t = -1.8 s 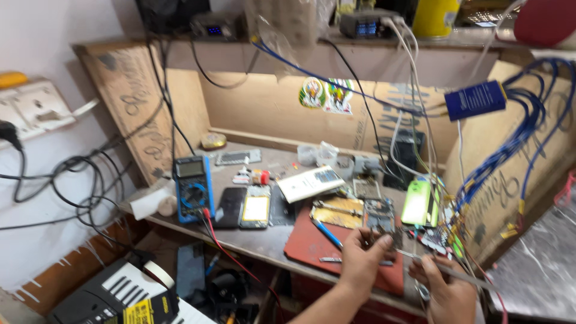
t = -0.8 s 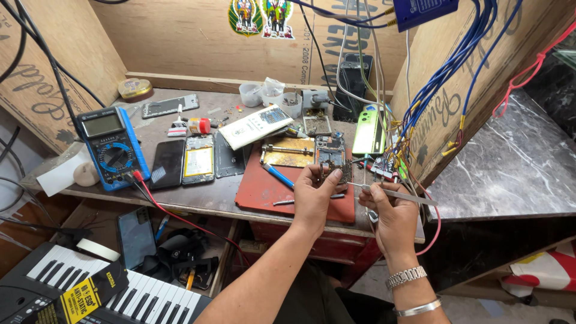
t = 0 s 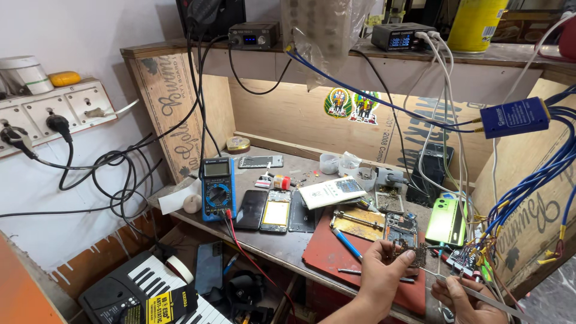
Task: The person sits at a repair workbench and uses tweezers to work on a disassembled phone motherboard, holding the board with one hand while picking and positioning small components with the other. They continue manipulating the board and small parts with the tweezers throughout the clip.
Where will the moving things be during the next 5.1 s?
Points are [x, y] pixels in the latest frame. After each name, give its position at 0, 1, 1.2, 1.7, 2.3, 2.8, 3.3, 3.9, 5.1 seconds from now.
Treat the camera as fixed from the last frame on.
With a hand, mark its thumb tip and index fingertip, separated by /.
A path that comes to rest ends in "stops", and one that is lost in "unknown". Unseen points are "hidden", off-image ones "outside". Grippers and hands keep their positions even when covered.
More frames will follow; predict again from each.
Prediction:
phone motherboard: [406, 255] [406, 258] [406, 258] [407, 260] [405, 262] [407, 262] [412, 264] [408, 264] [402, 266]
metal tweezers: [472, 293] [479, 299] [481, 301] [481, 302] [480, 304] [482, 304] [484, 306] [487, 308] [487, 310]
left hand: [410, 250]/[402, 251] [417, 261]/[405, 255] [422, 263]/[408, 256] [422, 263]/[411, 256] [414, 257]/[410, 259] [416, 258]/[411, 260] [412, 260]/[405, 255] [413, 264]/[402, 250] [407, 263]/[388, 250]
right hand: [454, 282]/[453, 279] [455, 284]/[455, 281] [455, 286]/[455, 284] [457, 288]/[456, 286] [457, 290]/[457, 288] [458, 290]/[458, 289] [459, 290]/[458, 288] [466, 293]/[465, 293] [465, 295]/[464, 295]

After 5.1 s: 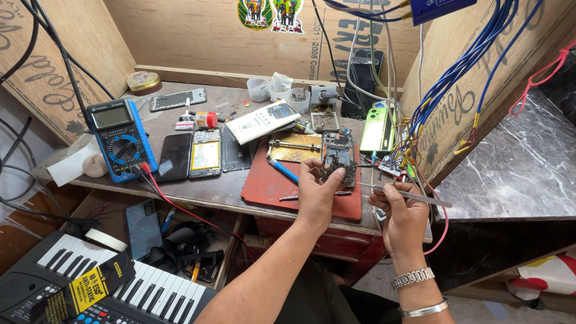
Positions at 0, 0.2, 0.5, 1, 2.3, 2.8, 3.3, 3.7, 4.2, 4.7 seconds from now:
phone motherboard: [337, 175] [336, 175] [337, 174] [337, 174] [336, 175] [336, 174] [343, 177] [349, 177] [352, 181] [351, 183]
left hand: [341, 171]/[324, 163] [340, 170]/[323, 162] [348, 175]/[325, 162] [349, 176]/[325, 165] [346, 172]/[327, 162] [349, 172]/[330, 164] [348, 172]/[341, 169] [352, 172]/[345, 169] [355, 173]/[346, 171] [364, 183]/[354, 176]
right hand: [390, 187]/[389, 187] [389, 187]/[388, 187] [389, 188]/[388, 187] [390, 187]/[389, 187] [389, 186]/[389, 186] [391, 188]/[390, 188] [395, 190]/[394, 189] [396, 189]/[395, 188] [396, 190]/[395, 190] [401, 197]/[400, 193]

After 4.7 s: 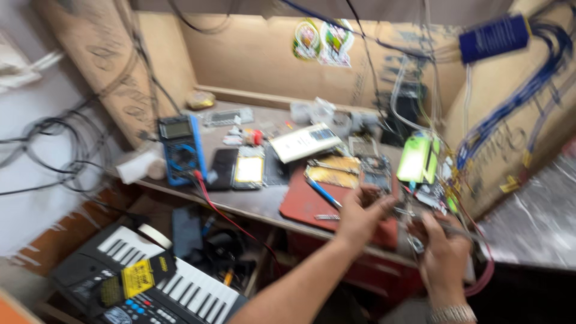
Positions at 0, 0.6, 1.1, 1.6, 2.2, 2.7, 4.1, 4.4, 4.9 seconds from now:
left hand: [392, 200]/[383, 193] [387, 222]/[387, 187] [385, 220]/[380, 183] [388, 223]/[384, 184] [390, 224]/[385, 184] [389, 225]/[382, 184] [392, 206]/[378, 180] [393, 210]/[378, 183] [393, 209]/[385, 193]
right hand: [429, 219]/[429, 215] [428, 218]/[429, 218] [411, 222]/[420, 219] stops

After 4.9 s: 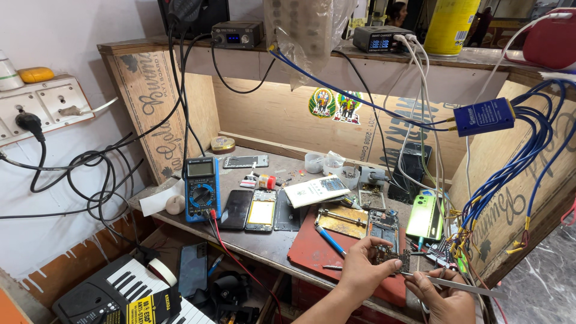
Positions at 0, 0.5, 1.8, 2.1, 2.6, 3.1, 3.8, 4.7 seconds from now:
left hand: [400, 263]/[391, 246] [400, 262]/[388, 243] [407, 267]/[394, 249] [407, 267]/[392, 247] [408, 269]/[391, 246] stops

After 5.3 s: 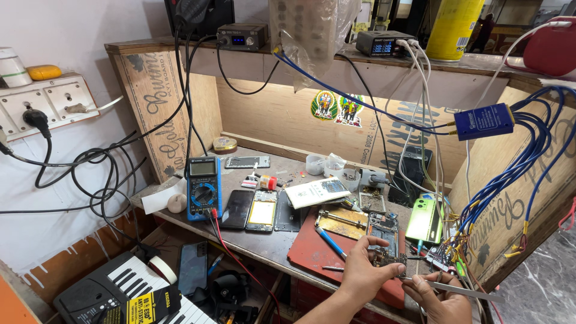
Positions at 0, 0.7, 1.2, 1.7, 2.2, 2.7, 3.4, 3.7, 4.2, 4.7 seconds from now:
phone motherboard: [390, 260] [389, 262] [386, 266] [384, 269] [388, 271] stops
metal tweezers: [450, 288] [450, 289] [449, 293] [445, 296] [452, 301] [452, 301] [451, 300] stops
left hand: [404, 268]/[387, 245] [403, 269]/[386, 246] [400, 272]/[386, 248] [398, 274]/[385, 253] [399, 280]/[387, 255] [401, 279]/[390, 256] [399, 279]/[388, 257] [401, 276]/[390, 254] stops
right hand: [420, 280]/[429, 277] [419, 280]/[427, 279] [417, 283]/[424, 283] [417, 286]/[424, 288] [420, 290]/[430, 290] [422, 290]/[433, 291] [419, 290]/[430, 290] [417, 286]/[427, 286] stops

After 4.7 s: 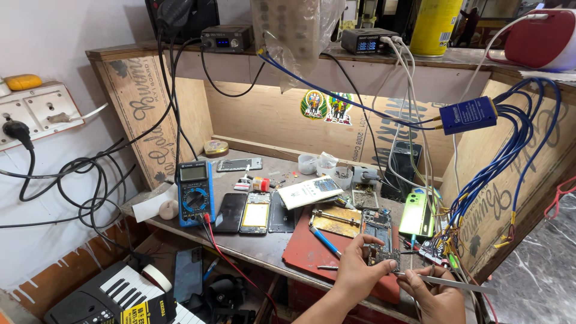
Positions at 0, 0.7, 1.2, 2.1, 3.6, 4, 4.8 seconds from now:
left hand: [395, 264]/[383, 245] [395, 265]/[384, 246] [395, 264]/[383, 245] [388, 265]/[382, 249] [394, 268]/[386, 250] [380, 261]/[377, 250] [381, 255]/[375, 252]

